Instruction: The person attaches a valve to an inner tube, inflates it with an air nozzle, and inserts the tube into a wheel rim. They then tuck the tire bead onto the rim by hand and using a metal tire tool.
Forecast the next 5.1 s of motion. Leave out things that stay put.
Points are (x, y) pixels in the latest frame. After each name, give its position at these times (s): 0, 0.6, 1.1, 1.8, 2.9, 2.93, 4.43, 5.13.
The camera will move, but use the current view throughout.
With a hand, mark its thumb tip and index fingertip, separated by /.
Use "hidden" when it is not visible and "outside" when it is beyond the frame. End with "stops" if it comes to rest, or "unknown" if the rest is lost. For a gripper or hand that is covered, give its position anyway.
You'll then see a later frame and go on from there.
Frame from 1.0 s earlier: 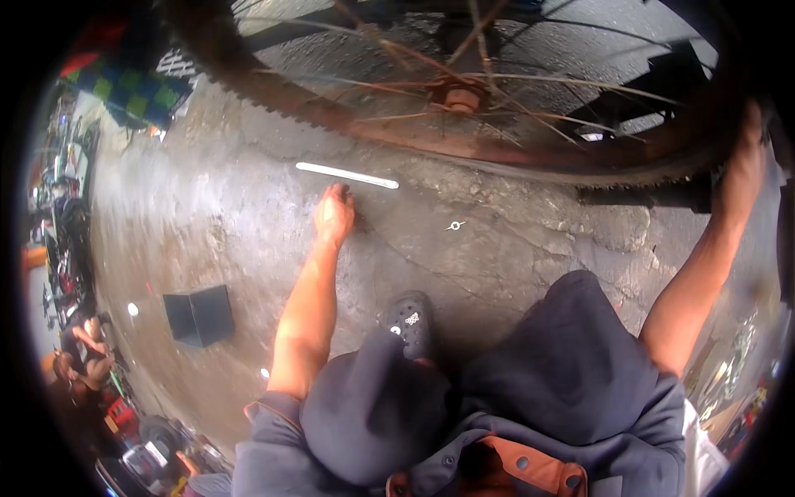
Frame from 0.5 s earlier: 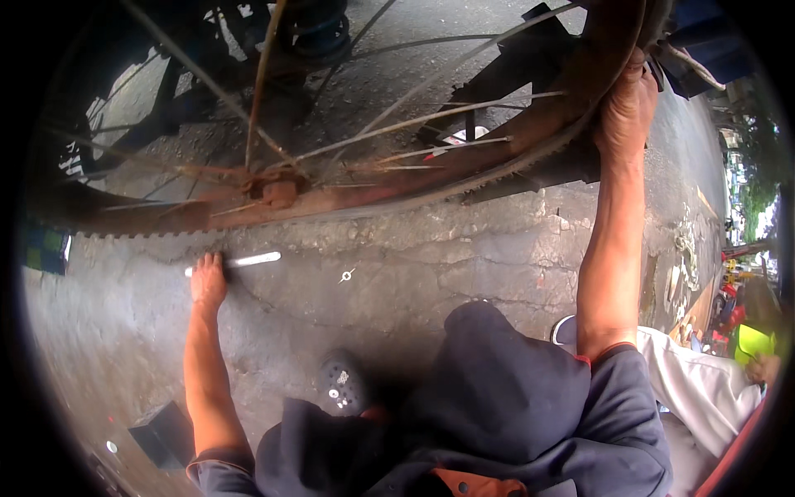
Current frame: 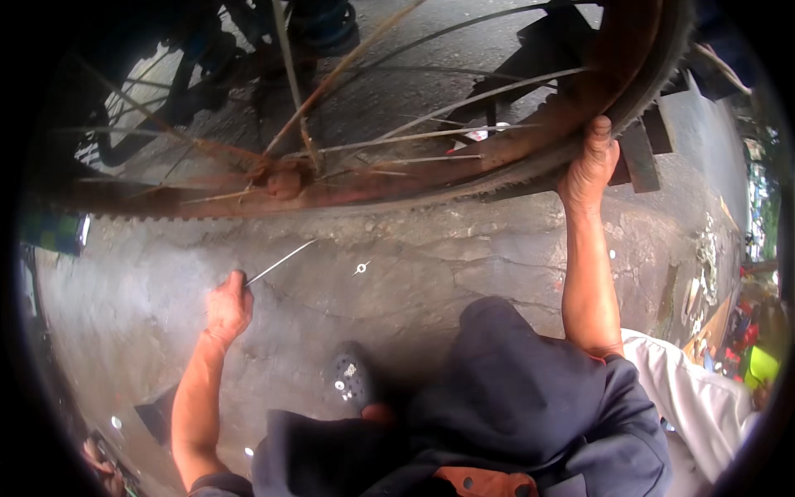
flat metal tire lever: (263, 273) (370, 224) (392, 231) (390, 229) (407, 230) (393, 228) (457, 225) (450, 227)
rusty spoked wheel with tire: (283, 179) (259, 188) (253, 188) (255, 188) (253, 190) (254, 190) (244, 186) (238, 192)
left hand: (246, 289)/(243, 279) (355, 241)/(352, 229) (376, 246)/(371, 232) (375, 249)/(371, 231) (396, 247)/(395, 230) (374, 241)/(377, 220) (477, 243)/(467, 242) (436, 256)/(429, 242)
right hand: (593, 116)/(581, 95) (512, 160)/(515, 147) (503, 166)/(505, 148) (509, 166)/(513, 144) (534, 147)/(519, 120) (534, 148)/(519, 119) (495, 165)/(484, 138) (513, 137)/(489, 128)

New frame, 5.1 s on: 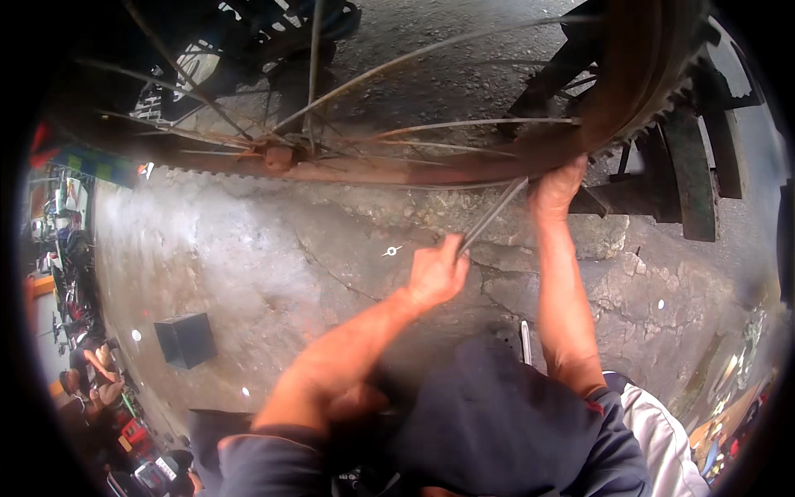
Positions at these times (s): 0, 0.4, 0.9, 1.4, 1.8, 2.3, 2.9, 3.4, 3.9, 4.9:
flat metal tire lever: (478, 230) (408, 284) (430, 311) stops
rusty spoked wheel with tire: (278, 157) (284, 151) (302, 133) (301, 128) (329, 127) (340, 125) (330, 134) (321, 137) (314, 149) (288, 146)
left hand: (464, 257)/(460, 241) (399, 297)/(397, 284) (393, 265)/(387, 251) (435, 248)/(427, 237) (441, 244)/(434, 233) (437, 247)/(433, 235) (351, 169)/(338, 164) (400, 166)/(395, 163) (399, 168)/(396, 165) (459, 202)/(449, 186)
right hand: (567, 145)/(547, 131) (595, 167)/(567, 127) (602, 152)/(590, 128) (609, 172)/(591, 126) (559, 173)/(548, 166) (584, 158)/(577, 146) (531, 160)/(537, 152) (523, 155)/(537, 143) (540, 160)/(556, 145) (597, 152)/(573, 125)

